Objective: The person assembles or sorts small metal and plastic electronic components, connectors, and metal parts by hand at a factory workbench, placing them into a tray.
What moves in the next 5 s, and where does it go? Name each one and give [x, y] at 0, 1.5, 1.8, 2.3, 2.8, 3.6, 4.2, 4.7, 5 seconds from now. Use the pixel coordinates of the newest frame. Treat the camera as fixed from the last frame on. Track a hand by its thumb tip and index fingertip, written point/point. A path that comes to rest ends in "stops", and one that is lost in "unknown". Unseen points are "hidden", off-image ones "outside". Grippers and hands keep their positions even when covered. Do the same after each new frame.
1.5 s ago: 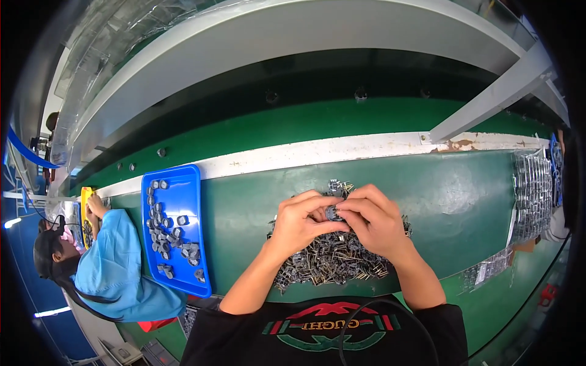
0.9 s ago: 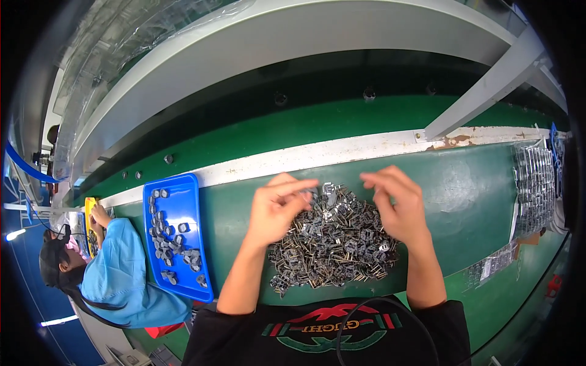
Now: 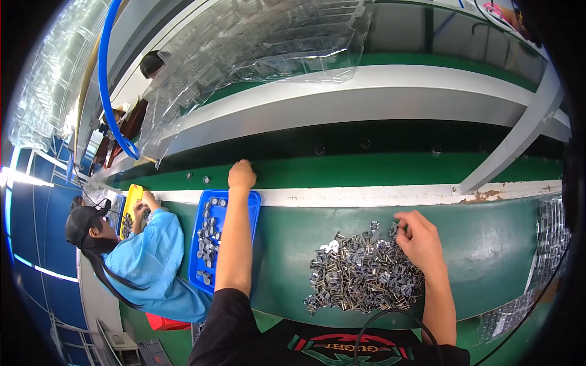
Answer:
grey round plastic housing: hidden [374, 229] [375, 236] [372, 229] [319, 148] [391, 141] stops
grey round plastic housing: [205, 179] [205, 179] [205, 179] [205, 179] [205, 179] [277, 167] [368, 231] [371, 223] [349, 175]
grey insert with metal pins: [399, 222] [383, 245] hidden hidden hidden hidden hidden hidden hidden
grey insert with metal pins: hidden hidden hidden hidden hidden [396, 231] [375, 248] hidden hidden
left hand: [249, 170]/[248, 163] [365, 250]/[373, 235] [368, 254]/[375, 239] [364, 241]/[366, 230] [312, 145]/[309, 142] [281, 174]/[278, 164] [373, 261]/[376, 240] [367, 254]/[376, 239] [337, 182]/[338, 174]
right hand: [401, 232]/[399, 221] [384, 249]/[386, 242] [380, 248]/[383, 242] [386, 241]/[382, 229] [406, 228]/[403, 219] [400, 231]/[402, 225] [379, 249]/[381, 243] [381, 249]/[378, 242] [415, 222]/[409, 211]

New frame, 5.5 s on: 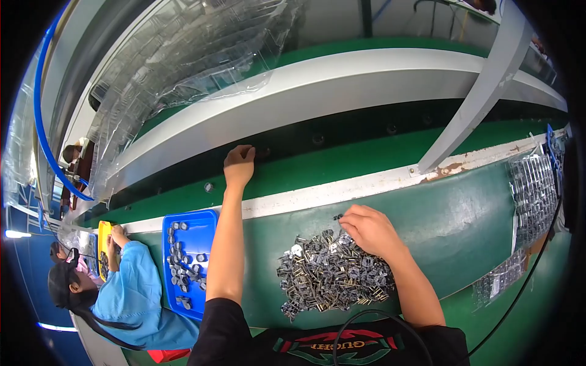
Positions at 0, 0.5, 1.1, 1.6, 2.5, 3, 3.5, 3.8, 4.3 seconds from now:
grey round plastic housing: [209, 187] [218, 182] [308, 235] [302, 234] [327, 245] [330, 250] [261, 187] [234, 173] [331, 144]
grey round plastic housing: hidden hidden hidden [189, 183] [189, 183] [189, 183] [189, 183] [199, 179] [210, 175]
grey insert with metal pins: [338, 218] [340, 228] [342, 242] [343, 233] [334, 244] hidden hidden hidden hidden
left hand: [253, 150]/[250, 149] [221, 188]/[220, 176] [324, 250]/[320, 225] [309, 241]/[314, 223] [331, 256]/[332, 237] [334, 261]/[336, 240] [277, 182]/[276, 176] [260, 158]/[256, 157] [218, 180]/[216, 171]
right hand: [347, 228]/[343, 223] [355, 219]/[342, 210] [349, 243]/[343, 236] [345, 243]/[342, 232] [339, 246]/[338, 240] [340, 248]/[338, 243] [353, 223]/[352, 217] [360, 223]/[355, 220] [355, 229]/[350, 224]

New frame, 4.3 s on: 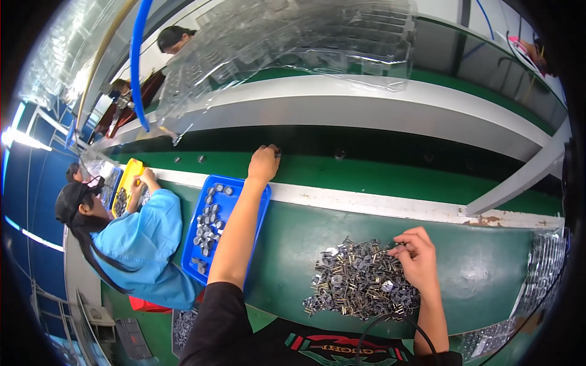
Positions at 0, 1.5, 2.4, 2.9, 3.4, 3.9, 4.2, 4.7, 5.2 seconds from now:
grey round plastic housing: [277, 151] [385, 253] [373, 150] [443, 161] stops
grey round plastic housing: [201, 159] [201, 159] [201, 159] [241, 155] [377, 227] [381, 245] [381, 249] [382, 252] [387, 244]
grey insert with metal pins: [395, 245] [382, 257] hidden hidden hidden hidden hidden hidden hidden
grey insert with metal pins: hidden hidden hidden hidden [400, 248] [386, 251] [380, 258] hidden hidden
left hand: [276, 159]/[276, 150] [379, 271]/[376, 246] [327, 140]/[321, 140] [236, 159]/[236, 155] [358, 244]/[360, 220] [372, 264]/[375, 243] [374, 268]/[377, 248] [375, 270]/[377, 251] [363, 256]/[366, 241]
right hand: [399, 248]/[397, 241] [380, 262]/[388, 259] [410, 254]/[408, 249] [418, 247]/[414, 240] [397, 256]/[399, 245] [389, 257]/[391, 242] [382, 261]/[384, 253] [380, 261]/[385, 255] [390, 260]/[389, 247]

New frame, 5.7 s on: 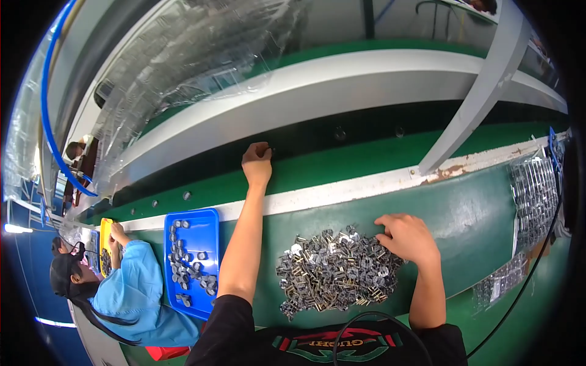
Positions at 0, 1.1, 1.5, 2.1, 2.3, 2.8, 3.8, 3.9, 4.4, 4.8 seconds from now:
grey round plastic housing: [270, 151] [315, 140] stops
grey round plastic housing: [187, 195] [295, 216] [313, 236] [318, 241] [321, 243] [323, 240] [278, 145] stops
grey round plastic housing: [155, 203] [155, 203] [155, 203] [155, 203] [155, 203] [155, 203] [195, 188] [201, 184] [318, 241] [310, 240]
grey insert with metal pins: hidden [361, 224] [356, 226] [338, 242] hidden hidden hidden hidden hidden hidden
grey insert with metal pins: hidden hidden hidden hidden hidden hidden hidden [369, 227] [341, 245] hidden
left hand: [269, 148]/[265, 142] [292, 215]/[301, 203] [327, 250]/[326, 228] [338, 256]/[334, 228] [340, 258]/[336, 230] [326, 249]/[325, 229] [200, 188]/[198, 181] [203, 188]/[199, 178] [333, 260]/[337, 238] [336, 267]/[341, 242]
right hand: [381, 236]/[382, 224] [367, 228]/[356, 217] [363, 230]/[353, 220] [342, 247]/[343, 239] [341, 248]/[342, 243] [356, 239]/[345, 228] [378, 227]/[381, 224] [372, 228]/[374, 224] [347, 248]/[347, 241] [342, 253]/[340, 247]

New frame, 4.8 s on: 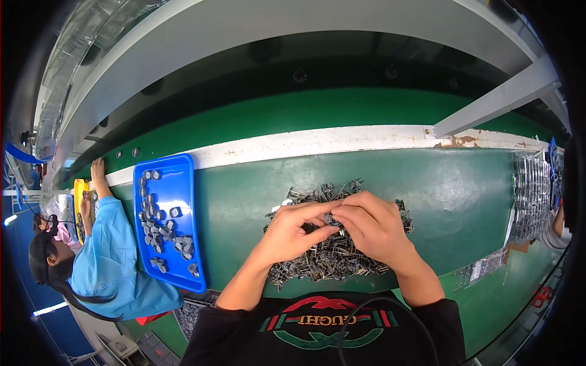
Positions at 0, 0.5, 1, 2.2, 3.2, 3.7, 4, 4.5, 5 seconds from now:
grey round plastic housing: [331, 219] [328, 209] [245, 98] [314, 85] stops
grey round plastic housing: [136, 152] [136, 152] [136, 152] [308, 194] [327, 209] [329, 213] [330, 213] [319, 204] [268, 87]
grey insert with metal pins: hidden hidden hidden [348, 202] [342, 205] [336, 211] hidden hidden hidden
left hand: [332, 232]/[340, 202] [309, 209]/[318, 195] [243, 95]/[241, 90] [306, 201]/[311, 179] [329, 221]/[327, 188] [334, 225]/[332, 193] [336, 225]/[331, 195] [315, 206]/[315, 192] [259, 84]/[256, 79]
right hand: [341, 218]/[342, 211] [361, 199]/[355, 188] [370, 189]/[352, 181] [361, 195]/[355, 191] [345, 209]/[345, 195] [341, 210]/[340, 205] [339, 210]/[339, 205] [357, 207]/[351, 194] [403, 194]/[396, 186]

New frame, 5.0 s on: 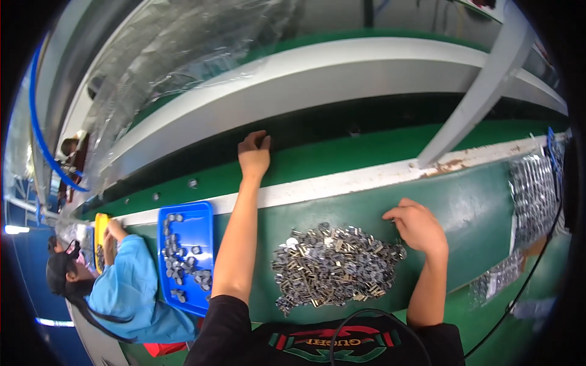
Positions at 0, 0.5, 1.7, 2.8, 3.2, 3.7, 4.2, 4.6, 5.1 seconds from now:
grey round plastic housing: [270, 144] [339, 130] stops
grey round plastic housing: [192, 183] [203, 175] [324, 244] [267, 154] stops
grey round plastic housing: [156, 196] [156, 196] [156, 196] [156, 196] [186, 183] [291, 230] [312, 243] [312, 248] [297, 218]
grey insert with metal pins: hidden hidden hidden hidden hidden [346, 231] [328, 244] hidden hidden
left hand: [266, 138]/[263, 134] [203, 180]/[201, 171] [334, 255]/[331, 233] [256, 151]/[251, 149] [191, 188]/[189, 181] [309, 246]/[310, 220] [331, 253]/[323, 235] [333, 258]/[325, 240] [303, 219]/[306, 210]
right hand: [397, 224]/[389, 218] [362, 218]/[361, 212] [334, 240]/[336, 236] [356, 224]/[351, 218] [358, 224]/[345, 222] [354, 232]/[348, 229] [332, 247]/[330, 239] [326, 250]/[325, 242] [369, 217]/[360, 211]

